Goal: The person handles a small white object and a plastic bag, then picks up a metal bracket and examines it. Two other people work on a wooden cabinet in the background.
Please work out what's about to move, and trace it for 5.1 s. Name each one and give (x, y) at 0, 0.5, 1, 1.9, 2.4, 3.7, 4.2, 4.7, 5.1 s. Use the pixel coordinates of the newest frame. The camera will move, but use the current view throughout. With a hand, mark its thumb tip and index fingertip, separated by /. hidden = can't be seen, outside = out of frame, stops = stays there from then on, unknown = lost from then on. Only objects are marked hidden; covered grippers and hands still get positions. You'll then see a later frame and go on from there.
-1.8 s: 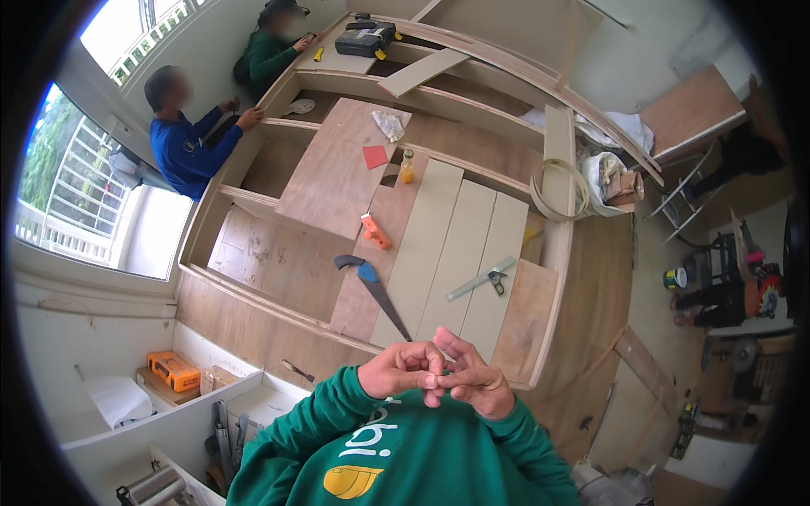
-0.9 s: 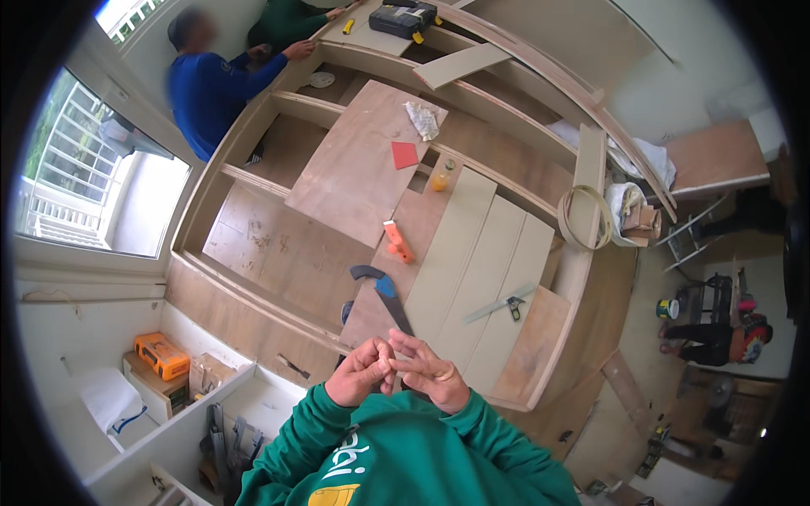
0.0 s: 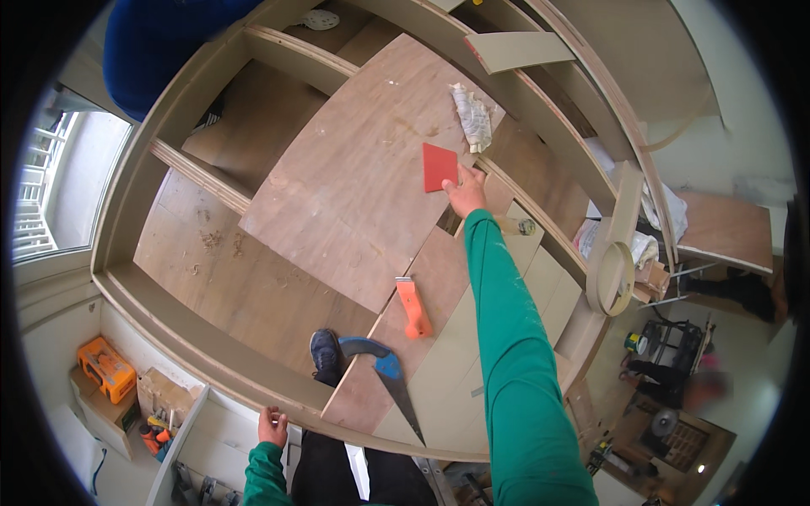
stained white rag: (472, 118) (472, 116) (425, 129) (323, 382) outside outside outside outside outside
left hand: (282, 415)/(275, 409) (287, 423)/(275, 409) (287, 422)/(270, 403) (328, 401)/(343, 386) (422, 504)/(420, 481) outside outside outside outside
right hand: (444, 181)/(459, 164) (454, 157)/(470, 148) (430, 166)/(429, 150) (346, 418)/(354, 407) outside/(456, 499) outside outside outside outside

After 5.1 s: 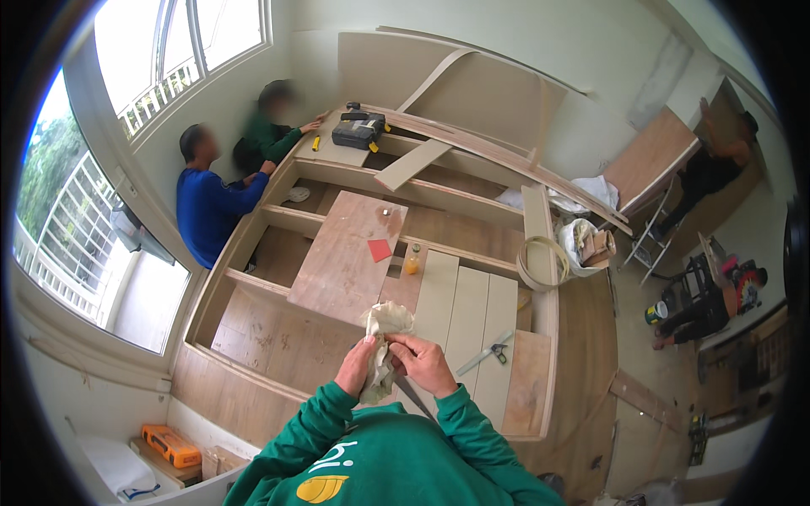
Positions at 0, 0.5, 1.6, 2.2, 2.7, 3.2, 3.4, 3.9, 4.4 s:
stained white rag: (382, 350) (381, 358) (323, 389) (305, 402) (303, 403) (300, 401) (294, 407) (293, 408) (308, 397)
left hand: (368, 336)/(386, 340) (383, 347)/(383, 342) (309, 372)/(313, 370) (290, 391)/(290, 387) (287, 393)/(288, 391) (285, 388)/(286, 385) (279, 393)/(281, 389) (279, 396)/(280, 392) (291, 384)/(291, 379)
right hand: (391, 345)/(386, 342) (388, 350)/(384, 346) (429, 419)/(434, 421) (383, 324)/(388, 311) (424, 395)/(432, 393) (418, 405)/(427, 403) (422, 388)/(429, 390) (410, 406)/(417, 403) (419, 401)/(426, 398)

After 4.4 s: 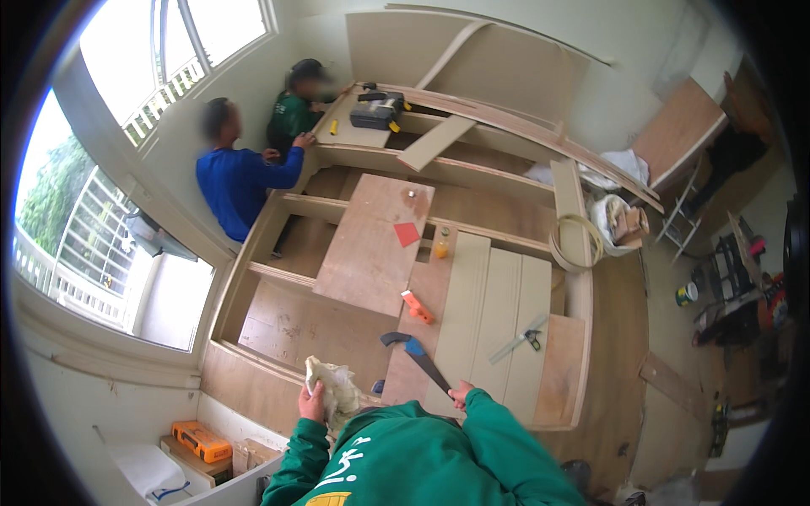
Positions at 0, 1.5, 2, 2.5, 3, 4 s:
stained white rag: (337, 393) (362, 371) (370, 363) (386, 360) (382, 368) (379, 372)
left hand: (318, 382)/(319, 375) (342, 358)/(348, 353) (349, 351)/(358, 346) (388, 352)/(393, 346) (388, 355)/(387, 349) (386, 360)/(380, 356)
right hand: (450, 391)/(458, 387) (470, 359)/(482, 360) (456, 368)/(461, 371) (393, 349)/(387, 353) stops

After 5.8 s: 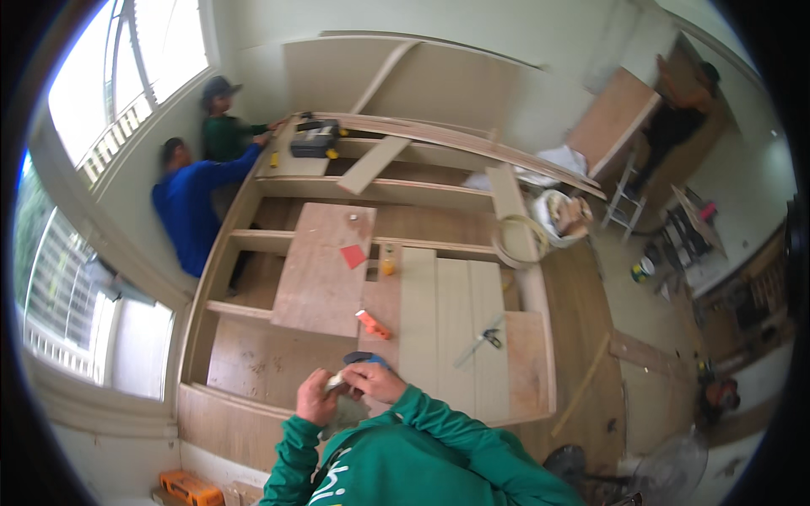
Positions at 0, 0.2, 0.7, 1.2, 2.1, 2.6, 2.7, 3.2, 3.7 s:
left hand: (340, 388)/(335, 385) (333, 387)/(327, 381) (328, 389)/(328, 386) (330, 388)/(327, 378) (344, 379)/(339, 375) (341, 378)/(338, 369) (340, 379)/(340, 370) (350, 374)/(340, 372) (351, 374)/(343, 369)
right hand: (343, 374)/(340, 383) (336, 375)/(333, 384) (334, 375)/(330, 384) (336, 375)/(334, 385) (349, 370)/(346, 375) (348, 369)/(345, 373) (349, 368)/(345, 372) (352, 366)/(345, 372) (356, 361)/(345, 370)

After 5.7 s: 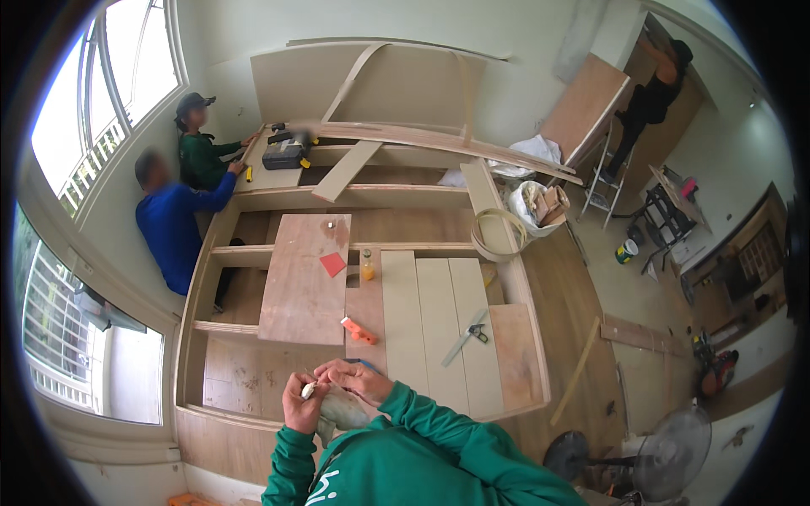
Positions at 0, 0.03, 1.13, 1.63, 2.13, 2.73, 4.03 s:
stained white rag: (337, 410) (337, 410) (343, 402) (340, 401) (339, 399) stops
left hand: (325, 385)/(316, 387) (325, 385)/(316, 387) (333, 377)/(325, 379) (330, 375)/(324, 374) (330, 372)/(324, 372) (328, 373)/(322, 375) (331, 367)/(322, 368)
right hand: (332, 374)/(317, 374) (332, 374)/(317, 374) (342, 362)/(331, 374) (339, 360)/(325, 370) (342, 358)/(327, 371) (341, 359)/(323, 373) (345, 353)/(327, 366)

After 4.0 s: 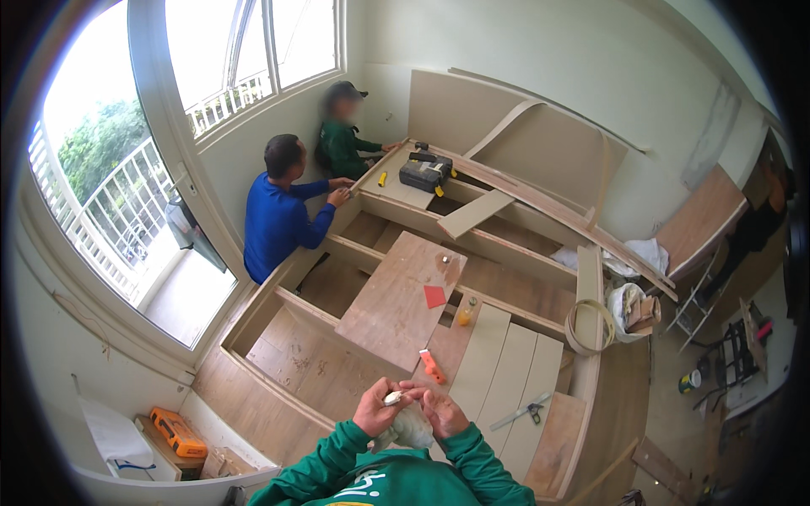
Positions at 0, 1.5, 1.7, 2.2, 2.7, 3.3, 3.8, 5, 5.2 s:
left hand: (409, 398)/(400, 395) (416, 390)/(406, 384) (411, 388)/(399, 383) (417, 386)/(403, 385) (418, 399)/(413, 392) (398, 381)/(408, 388) (410, 390)/(413, 388) stops
right hand: (430, 392)/(407, 396) (422, 388)/(407, 391) (418, 386)/(404, 387) (420, 385)/(408, 388) (426, 406)/(420, 389) (429, 413)/(420, 400) (413, 401)/(414, 397) (415, 387)/(412, 388) (416, 390)/(413, 385)

